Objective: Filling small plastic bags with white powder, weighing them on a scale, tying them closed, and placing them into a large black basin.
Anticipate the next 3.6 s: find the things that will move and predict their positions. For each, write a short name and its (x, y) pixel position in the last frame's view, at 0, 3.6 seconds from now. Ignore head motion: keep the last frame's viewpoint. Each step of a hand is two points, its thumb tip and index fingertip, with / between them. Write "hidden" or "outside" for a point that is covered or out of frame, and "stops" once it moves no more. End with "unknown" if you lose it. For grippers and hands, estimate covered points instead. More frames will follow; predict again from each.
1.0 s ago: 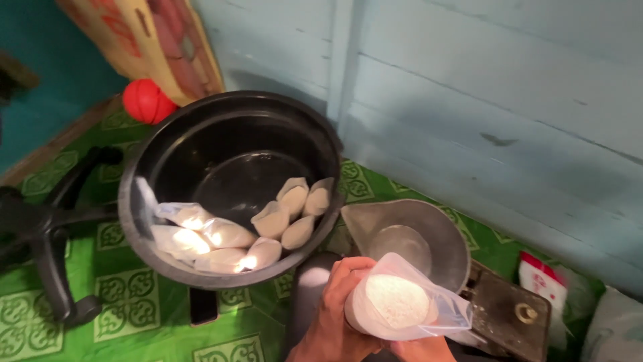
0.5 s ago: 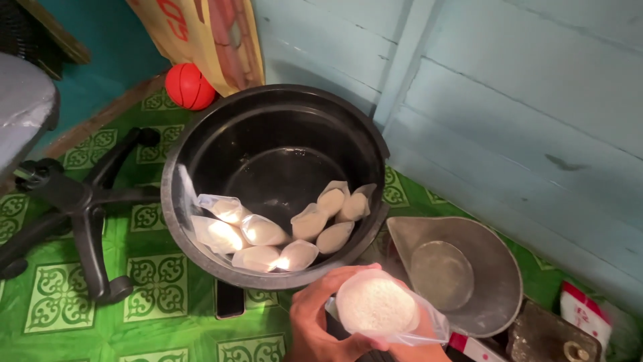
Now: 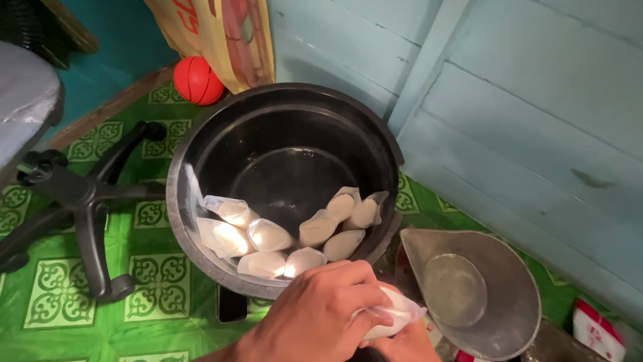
small plastic bag of white powder: (392, 312) (373, 161)
left hand: (374, 313)/(377, 314) (371, 161)/(363, 164)
right hand: (362, 336)/(361, 289) (342, 300)/(340, 301)

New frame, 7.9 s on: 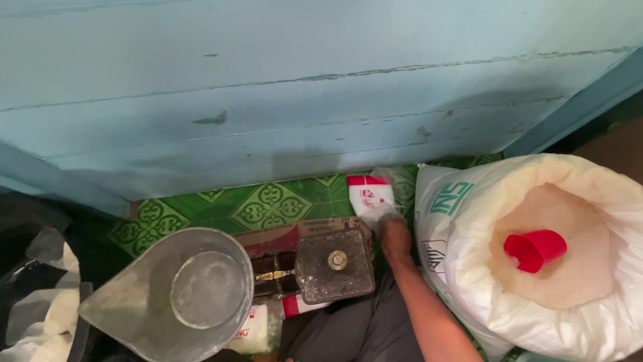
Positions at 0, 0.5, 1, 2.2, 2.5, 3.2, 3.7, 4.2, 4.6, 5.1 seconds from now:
empty clear plastic bag: hidden (380, 221) (371, 288) (280, 359) outside outside outside outside outside outside
right hand: (388, 228)/(387, 225) (381, 235)/(386, 237) (402, 284)/(390, 289) (350, 314)/(342, 328) (362, 315)/(371, 292) outside outside outside outside/(267, 349) outside

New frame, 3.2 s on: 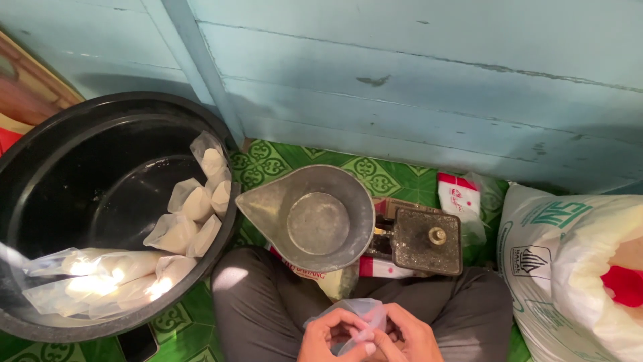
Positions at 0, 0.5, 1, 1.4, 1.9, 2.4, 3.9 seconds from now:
empty clear plastic bag: (357, 320) (362, 310) (353, 307) (362, 305) (336, 309) (342, 308) (341, 314)
left hand: (367, 351)/(364, 334) (349, 333)/(354, 302) (329, 310)/(333, 284) (354, 344)/(381, 319) (320, 332)/(327, 299) (324, 340)/(340, 312) (323, 338)/(309, 332)
right hand: (374, 337)/(370, 321) (383, 316)/(380, 309) (385, 326)/(382, 303) (389, 296)/(388, 281) (359, 328)/(346, 321) (372, 313)/(351, 293) (358, 307)/(348, 281)

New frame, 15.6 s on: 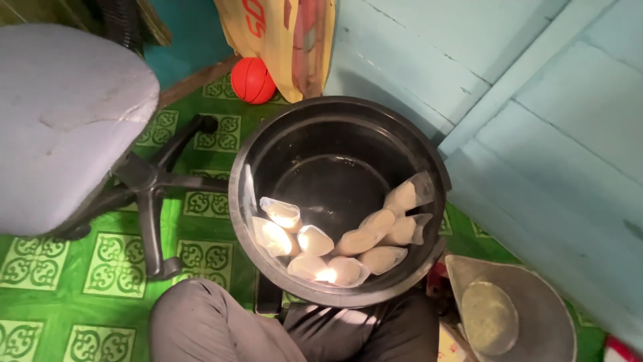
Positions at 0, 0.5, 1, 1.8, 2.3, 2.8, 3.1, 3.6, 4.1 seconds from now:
small plastic bag of white powder: (281, 213) (281, 213) (281, 213) (281, 213) (281, 213) (283, 223) (283, 222) (296, 198) (315, 276)

